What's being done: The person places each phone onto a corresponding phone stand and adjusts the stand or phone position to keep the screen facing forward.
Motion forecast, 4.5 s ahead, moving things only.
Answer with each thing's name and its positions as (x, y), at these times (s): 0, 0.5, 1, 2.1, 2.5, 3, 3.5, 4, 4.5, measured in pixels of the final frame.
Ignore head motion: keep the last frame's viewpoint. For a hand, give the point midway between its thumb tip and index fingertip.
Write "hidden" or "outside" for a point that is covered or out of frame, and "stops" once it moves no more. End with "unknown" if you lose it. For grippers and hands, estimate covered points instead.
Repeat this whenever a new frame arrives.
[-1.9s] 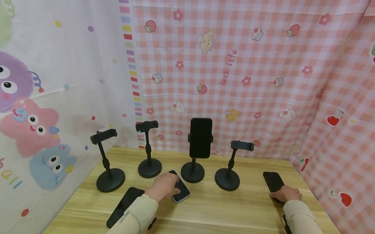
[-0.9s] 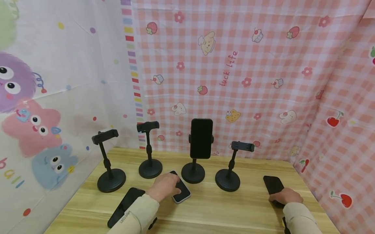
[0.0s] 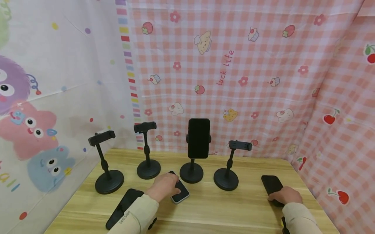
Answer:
black smartphone: (274, 190) (273, 183) (270, 175) (268, 165) (268, 164) (268, 161) (268, 157) (266, 155) (262, 153)
left hand: (178, 184) (180, 184) (180, 185) (184, 185) (187, 184) (191, 183) (197, 181) (205, 177) (214, 171)
right hand: (270, 193) (268, 188) (264, 181) (262, 173) (262, 171) (261, 168) (259, 163) (258, 161) (254, 159)

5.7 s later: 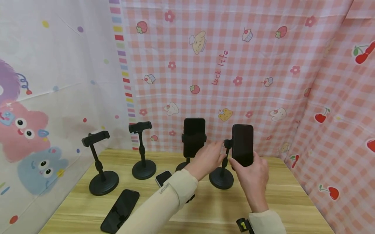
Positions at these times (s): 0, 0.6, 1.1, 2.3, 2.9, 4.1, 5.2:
right hand: (237, 153) (232, 152) (231, 151) (231, 152) (233, 152) (233, 150) (237, 142)

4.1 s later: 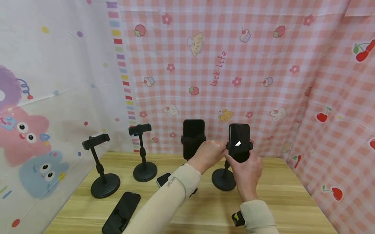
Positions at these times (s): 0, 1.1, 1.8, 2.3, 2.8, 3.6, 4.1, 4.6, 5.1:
right hand: (233, 151) (237, 143) (236, 145) (236, 144) (236, 145) (236, 144) (237, 143) (239, 143) (241, 147)

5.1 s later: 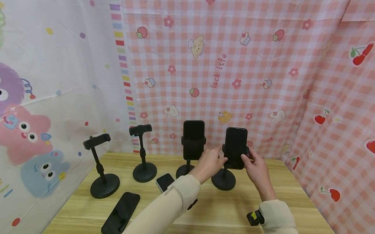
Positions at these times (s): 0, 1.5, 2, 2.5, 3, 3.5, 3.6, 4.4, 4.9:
left hand: (223, 151) (200, 190) (187, 196) (173, 196) (161, 195) (154, 189) (153, 187) (144, 173) (143, 162)
right hand: (240, 148) (242, 185) (239, 198) (234, 203) (230, 206) (227, 208) (227, 208) (226, 211) (226, 212)

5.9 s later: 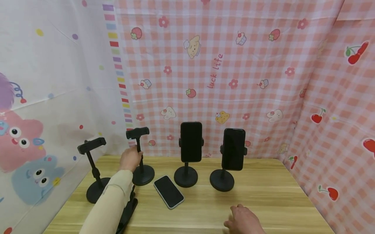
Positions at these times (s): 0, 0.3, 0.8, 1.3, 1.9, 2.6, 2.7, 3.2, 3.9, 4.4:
silver-edged smartphone: (169, 192) (169, 192) (170, 194) (177, 199) stops
black phone stand: (140, 157) (143, 157) (146, 160) (151, 164) stops
left hand: (142, 151) (144, 151) (148, 152) (152, 156) (153, 158) stops
right hand: (225, 215) (225, 215) (223, 216) (222, 215) (218, 215) (209, 211) (207, 211) (195, 212) (184, 205) (182, 205)

